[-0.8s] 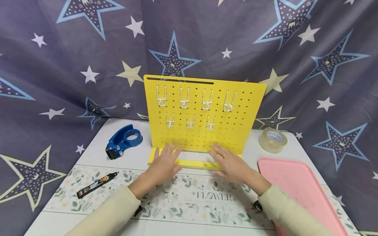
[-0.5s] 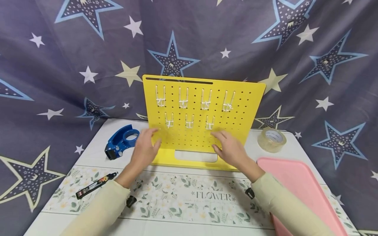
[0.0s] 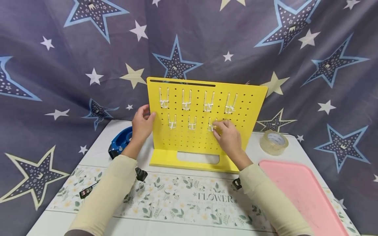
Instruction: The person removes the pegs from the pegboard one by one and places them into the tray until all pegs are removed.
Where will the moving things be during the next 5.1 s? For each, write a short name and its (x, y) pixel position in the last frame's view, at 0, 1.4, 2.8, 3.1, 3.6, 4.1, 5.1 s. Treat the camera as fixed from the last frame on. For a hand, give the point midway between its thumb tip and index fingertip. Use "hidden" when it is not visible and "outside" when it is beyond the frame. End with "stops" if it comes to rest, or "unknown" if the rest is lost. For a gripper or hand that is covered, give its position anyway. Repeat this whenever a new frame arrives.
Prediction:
small white wire peg hook: (211, 125) (215, 126) (270, 167) stops
right hand: (209, 127) (211, 127) (264, 165) (264, 169) (265, 169) (271, 155) (214, 133)

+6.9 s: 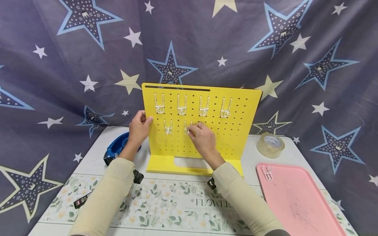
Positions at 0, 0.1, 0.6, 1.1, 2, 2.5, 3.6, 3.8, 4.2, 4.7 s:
small white wire peg hook: (188, 128) (187, 128) (196, 130) (220, 138) (267, 150) (280, 164) (280, 173) stops
right hand: (184, 129) (184, 129) (192, 132) (215, 139) (264, 150) (274, 163) (275, 172) (277, 171) (282, 157) (261, 144)

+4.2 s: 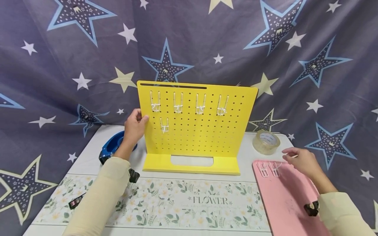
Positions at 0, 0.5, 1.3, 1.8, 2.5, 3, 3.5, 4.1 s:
small white wire peg hook: (165, 126) (165, 126) (165, 126) (165, 126) (164, 126) (164, 126) (164, 126) (172, 129)
right hand: (277, 154) (257, 141) (210, 136) (177, 131) (160, 127) (160, 126) (161, 127) (168, 131)

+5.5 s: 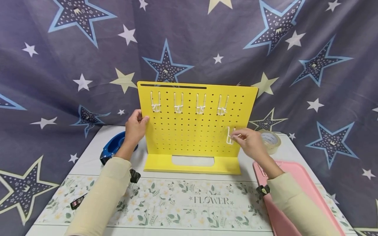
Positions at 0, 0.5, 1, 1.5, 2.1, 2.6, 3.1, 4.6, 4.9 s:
small white wire peg hook: (231, 136) (261, 142) (285, 151) (287, 168) (286, 170) stops
right hand: (227, 137) (257, 142) (281, 152) (283, 167) (283, 169) (285, 169) (291, 153) (218, 110) (218, 109)

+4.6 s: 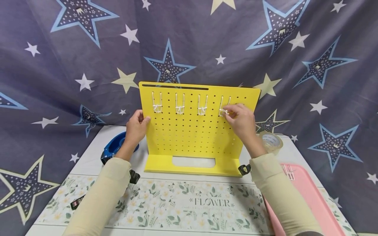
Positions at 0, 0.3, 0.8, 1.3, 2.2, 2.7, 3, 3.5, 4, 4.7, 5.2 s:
large white wire peg hook: (224, 108) (224, 108) (224, 108) (229, 108) (285, 133) (303, 155) (304, 167) (304, 177) stops
right hand: (220, 111) (220, 110) (219, 110) (225, 111) (280, 136) (299, 156) (300, 168) (299, 177) (299, 179) (308, 172) (298, 148)

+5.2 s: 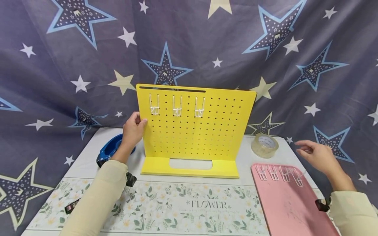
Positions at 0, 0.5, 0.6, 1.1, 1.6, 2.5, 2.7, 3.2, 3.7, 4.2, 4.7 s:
large white wire peg hook: (200, 109) (200, 109) (200, 109) (200, 109) (199, 109) (199, 109) (200, 108) (199, 108) (216, 114) (238, 136) (258, 165)
right hand: (291, 148) (259, 130) (252, 128) (219, 120) (199, 111) (195, 109) (196, 110) (196, 109) (212, 116) (235, 137) (255, 165)

